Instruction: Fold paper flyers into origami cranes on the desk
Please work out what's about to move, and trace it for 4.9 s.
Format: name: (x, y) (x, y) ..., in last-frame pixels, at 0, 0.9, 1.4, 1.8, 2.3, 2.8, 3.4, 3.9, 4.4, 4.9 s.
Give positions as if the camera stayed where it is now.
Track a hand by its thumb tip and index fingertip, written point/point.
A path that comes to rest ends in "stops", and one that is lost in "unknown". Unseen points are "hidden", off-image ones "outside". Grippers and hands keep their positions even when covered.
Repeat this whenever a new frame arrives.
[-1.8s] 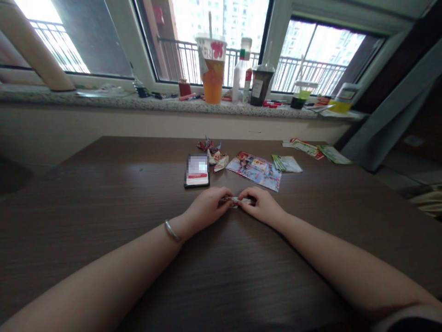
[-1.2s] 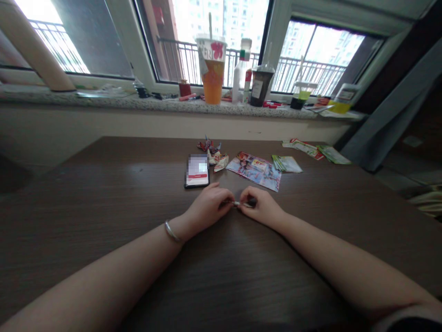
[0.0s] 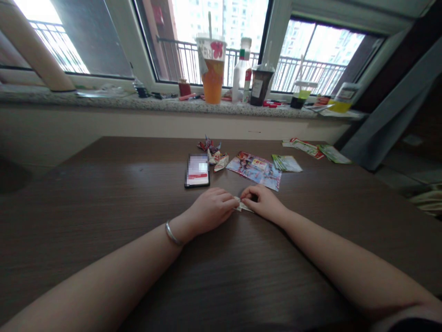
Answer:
small red-and-white folded paper crane: (241, 205) (244, 208) (241, 208) (238, 205) (237, 205) (238, 201) (237, 203) (236, 197) stops
left hand: (234, 209)/(237, 208) (230, 211)/(236, 209) (233, 208)/(234, 205) (232, 205)/(239, 198) (230, 205)/(237, 201) (234, 211)/(239, 201) (235, 207)/(236, 206) (232, 204)/(235, 205) (232, 201)/(232, 205) (231, 200)/(230, 204)

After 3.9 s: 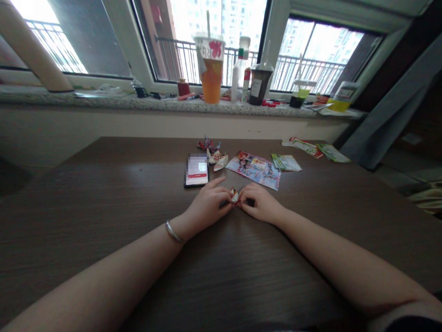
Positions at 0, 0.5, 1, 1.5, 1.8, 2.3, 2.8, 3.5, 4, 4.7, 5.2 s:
left hand: (232, 204)/(234, 205) (231, 201)/(232, 204) (231, 200)/(230, 204) (233, 200)/(235, 194) (233, 201)/(235, 197) (232, 201)/(233, 197) (232, 201)/(230, 199) (231, 201)/(234, 191) (229, 203)/(232, 201) (228, 205)/(229, 203) (233, 206)/(230, 205)
right hand: (240, 205)/(242, 207) (238, 198)/(243, 204) (237, 197)/(241, 201) (237, 198)/(242, 200) (237, 198)/(242, 198) (236, 203)/(239, 203) (237, 203)/(240, 206) (239, 206)/(239, 207) (243, 201)/(242, 201) (241, 208)/(242, 204) (241, 204)/(241, 207)

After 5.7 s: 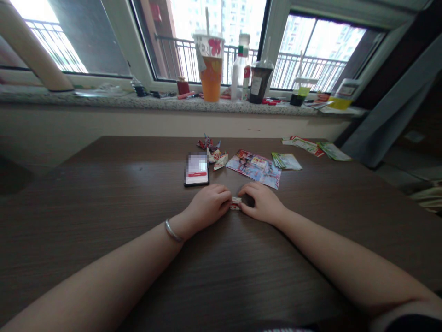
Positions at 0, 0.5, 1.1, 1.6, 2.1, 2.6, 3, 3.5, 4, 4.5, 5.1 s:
left hand: (229, 202)/(228, 204) (229, 203)/(231, 198) (234, 206)/(232, 204) (235, 206)/(230, 210) (234, 207)/(230, 208) (234, 206)/(236, 203) (233, 203)/(234, 203) (233, 202)/(234, 202) (234, 205)/(237, 205) (231, 208)/(237, 205) (233, 213)/(237, 204)
right hand: (240, 204)/(239, 198) (240, 205)/(239, 201) (240, 207)/(241, 205) (240, 208)/(242, 209) (240, 206)/(242, 211) (240, 201)/(243, 203) (243, 199)/(243, 199) (240, 202)/(240, 202) (240, 205)/(240, 206) (243, 210)/(239, 207) (244, 206)/(241, 204)

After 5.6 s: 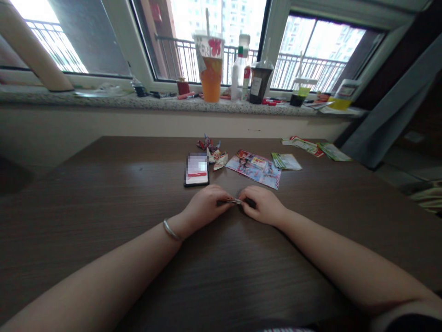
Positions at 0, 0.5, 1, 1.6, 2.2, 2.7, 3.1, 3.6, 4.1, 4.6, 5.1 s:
small red-and-white folded paper crane: (235, 201) (232, 195) (232, 196) (232, 193) (232, 191) (234, 194) (236, 198) (237, 204) (236, 204) stops
left hand: (231, 205)/(233, 204) (231, 198)/(233, 189) (231, 195)/(232, 198) (233, 193)/(232, 197) (233, 196)/(233, 200) (234, 201)/(238, 202) (235, 204)/(236, 209) (238, 207)/(237, 212) (237, 207)/(234, 209) stops
right hand: (244, 205)/(241, 204) (241, 204)/(244, 206) (238, 203)/(244, 207) (238, 202)/(243, 206) (235, 200)/(240, 202) (242, 199)/(240, 195) (241, 199)/(238, 193) (238, 199)/(239, 196) (240, 200)/(241, 200) stops

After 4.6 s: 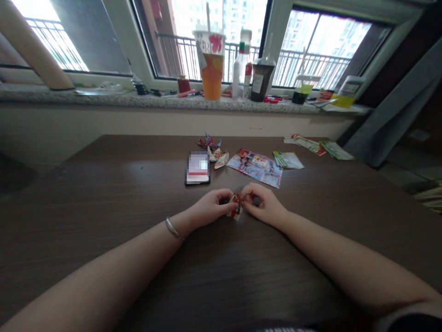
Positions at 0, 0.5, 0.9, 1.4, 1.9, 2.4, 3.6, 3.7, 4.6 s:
left hand: (241, 206)/(236, 210) (239, 205)/(237, 207) (241, 204)/(235, 209) (240, 203)/(232, 210) (240, 202)/(237, 203) (239, 201)/(236, 205) (239, 198)/(233, 204) (238, 199)/(233, 204) (237, 194)/(233, 203)

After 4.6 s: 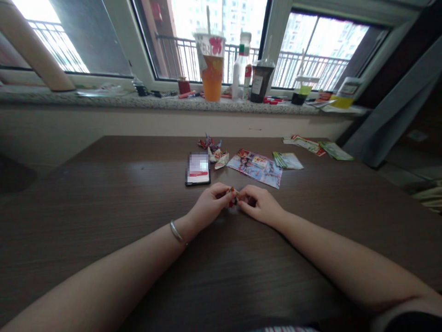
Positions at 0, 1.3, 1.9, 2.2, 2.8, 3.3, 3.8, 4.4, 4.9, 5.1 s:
small red-and-white folded paper crane: (233, 196) (238, 196) (239, 197) (239, 197) (240, 196) (239, 196) (242, 194) (239, 190) stops
left hand: (237, 194)/(233, 203) (237, 199)/(239, 199) (238, 202)/(236, 199) (240, 203)/(237, 199) (239, 197)/(238, 196) (233, 193)/(228, 187) (232, 196)/(239, 193) (239, 198)/(239, 192) (231, 191)/(233, 195) (231, 190)/(233, 194)
right hand: (238, 205)/(239, 204) (244, 191)/(241, 190) (241, 195)/(243, 194) (242, 195)/(245, 194) (248, 189)/(245, 193) (243, 191)/(245, 196) (245, 187)/(246, 192) (244, 192)/(241, 193) stops

